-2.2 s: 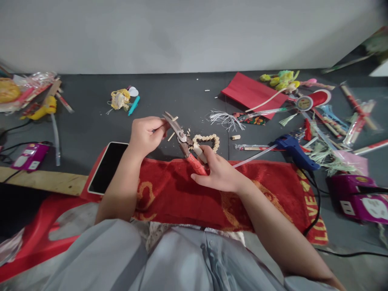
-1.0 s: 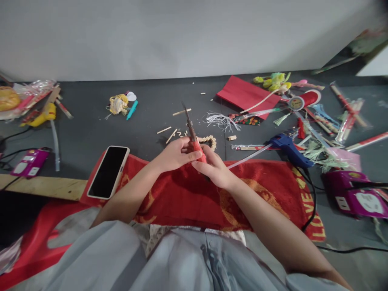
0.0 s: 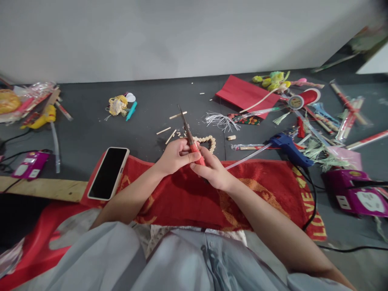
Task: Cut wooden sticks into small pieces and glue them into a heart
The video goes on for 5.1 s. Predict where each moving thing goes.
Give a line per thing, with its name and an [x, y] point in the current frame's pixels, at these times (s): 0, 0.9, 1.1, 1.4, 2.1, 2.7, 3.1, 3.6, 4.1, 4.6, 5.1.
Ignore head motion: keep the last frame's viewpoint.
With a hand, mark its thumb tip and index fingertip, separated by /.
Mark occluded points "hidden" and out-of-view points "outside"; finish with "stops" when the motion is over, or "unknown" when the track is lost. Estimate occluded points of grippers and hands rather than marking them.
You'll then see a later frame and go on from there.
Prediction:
red-handled pruning shears: [192, 142] [185, 147] [184, 148] [184, 150] [184, 149] [191, 141] [191, 143] [192, 143] [188, 143] [187, 149] [189, 147]
thin wooden stick: [178, 116] [169, 120] [167, 122] [165, 125] [167, 125] [181, 114] [181, 115] [181, 115] [174, 117] [169, 123] [168, 125]
left hand: [205, 158]/[199, 151] [161, 127]/[165, 136] [165, 128]/[163, 140] [168, 129]/[164, 139] [170, 127]/[166, 136] [203, 160]/[201, 149] [202, 160]/[199, 153] [202, 159]/[201, 151] [175, 123]/[172, 120] [167, 124]/[168, 135] [166, 127]/[167, 135]
right hand: [189, 165]/[190, 157] [190, 172]/[195, 156] [191, 174]/[195, 157] [192, 177]/[194, 157] [189, 175]/[197, 162] [187, 166]/[189, 151] [187, 165]/[188, 151] [187, 165]/[189, 149] [187, 170]/[195, 154] [189, 174]/[195, 163] [197, 174]/[198, 170]

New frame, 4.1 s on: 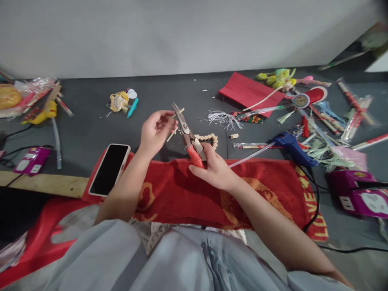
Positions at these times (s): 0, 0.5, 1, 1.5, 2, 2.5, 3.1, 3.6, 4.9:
red-handled pruning shears: [190, 141] [188, 146] [191, 144] [191, 148] [197, 138] [194, 138] [193, 139] [194, 139] [187, 146]
thin wooden stick: [176, 114] [171, 119] [170, 122] [171, 123] [186, 107] [184, 106] [183, 106] [182, 106] [171, 119]
left hand: [177, 120]/[174, 116] [169, 121]/[170, 132] [168, 123]/[169, 132] [169, 124]/[170, 130] [200, 141]/[197, 139] [206, 157]/[202, 147] [205, 156]/[200, 149] [197, 143]/[198, 140] [172, 119]/[166, 132]
right hand: [189, 167]/[196, 151] [191, 172]/[197, 161] [199, 171]/[200, 168] [191, 170]/[200, 165] [191, 158]/[196, 152] [188, 164]/[191, 145] [189, 163]/[192, 150] [189, 162]/[191, 147] [190, 175]/[195, 159]

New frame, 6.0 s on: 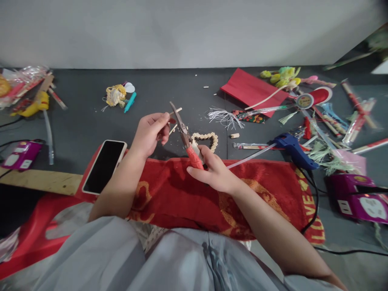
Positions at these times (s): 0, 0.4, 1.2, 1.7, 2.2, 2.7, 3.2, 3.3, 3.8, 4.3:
red-handled pruning shears: [187, 143] [185, 144] [184, 148] [195, 136] [192, 138] [192, 139] [194, 139] [190, 141] [188, 143] [187, 144]
thin wooden stick: [174, 112] [171, 115] [167, 120] [184, 106] [181, 108] [181, 109] [181, 108] [176, 111] [171, 115] [169, 116]
left hand: [174, 115]/[169, 125] [164, 119]/[167, 126] [167, 126]/[165, 131] [185, 121]/[186, 130] [208, 157]/[203, 144] [209, 156]/[203, 148] [177, 117]/[174, 111] [171, 117]/[170, 113] [166, 119]/[169, 130] [170, 121]/[165, 128]
right hand: [187, 168]/[196, 159] [186, 172]/[195, 160] [187, 177]/[200, 162] [190, 163]/[198, 153] [188, 166]/[189, 151] [188, 166]/[189, 152] [190, 164]/[197, 153] [190, 167]/[197, 155] [195, 173]/[195, 152] [195, 175]/[197, 155]

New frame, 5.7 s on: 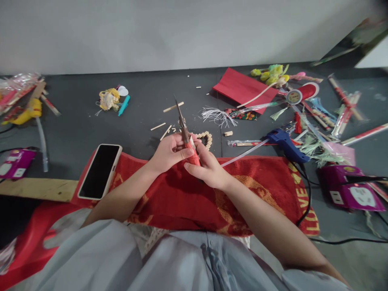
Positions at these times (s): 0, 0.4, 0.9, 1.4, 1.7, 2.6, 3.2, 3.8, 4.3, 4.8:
red-handled pruning shears: [187, 139] [187, 140] [186, 140] [187, 137] [182, 141] [179, 144] [180, 145] [185, 141] [186, 140] [194, 134]
thin wooden stick: [173, 107] [173, 108] [173, 108] [173, 107] [167, 113] [160, 117] [162, 116] [171, 109] hidden hidden
left hand: [193, 153]/[198, 141] [195, 153]/[198, 144] [195, 152]/[198, 145] [178, 130]/[183, 125] [163, 118]/[161, 118] [162, 121]/[152, 132] [161, 114]/[158, 126] [199, 160]/[195, 147] [203, 153]/[191, 147] [189, 128]/[191, 138]
right hand: [183, 166]/[183, 148] [183, 165]/[184, 149] [183, 165]/[185, 151] [183, 164]/[192, 151] [184, 169]/[190, 154] [187, 175]/[187, 153] [183, 172]/[190, 158] [181, 169]/[179, 145] [186, 162]/[183, 149] [189, 155]/[190, 148]

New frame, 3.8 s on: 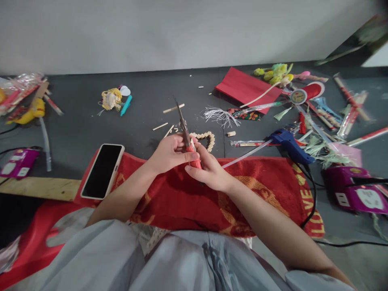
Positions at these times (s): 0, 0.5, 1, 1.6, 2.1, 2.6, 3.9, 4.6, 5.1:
red-handled pruning shears: [188, 141] [189, 140] [198, 134] [267, 106] hidden hidden [228, 119] [236, 113] [234, 117]
left hand: [203, 161]/[198, 147] [206, 153]/[194, 147] [193, 128]/[194, 138] [212, 95]/[211, 97] [215, 89]/[213, 92] [213, 93]/[210, 96] [175, 129]/[173, 132] stops
right hand: [184, 169]/[182, 145] [189, 163]/[186, 149] [192, 156]/[192, 148] [230, 125]/[233, 123] unknown

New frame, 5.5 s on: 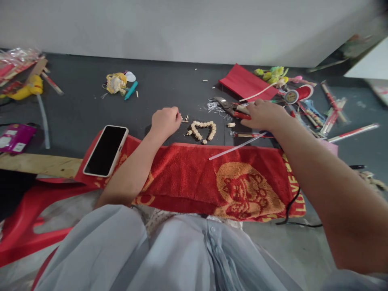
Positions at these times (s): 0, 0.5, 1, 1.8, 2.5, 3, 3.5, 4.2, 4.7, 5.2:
left hand: [178, 115]/[176, 117] [175, 112]/[174, 114] [169, 108]/[169, 108] [166, 111]/[168, 110] [181, 118]/[181, 119] [182, 118]/[181, 121] [182, 115]/[182, 117] [184, 114]/[184, 118] [189, 113]/[191, 112] [188, 114]/[191, 113]
right hand: [241, 121]/[241, 113] [227, 118]/[225, 118] [232, 119]/[229, 123] [228, 123]/[226, 125] [226, 125]/[223, 127] [226, 125]/[223, 128] [247, 118]/[242, 118] [275, 134]/[290, 123] unknown

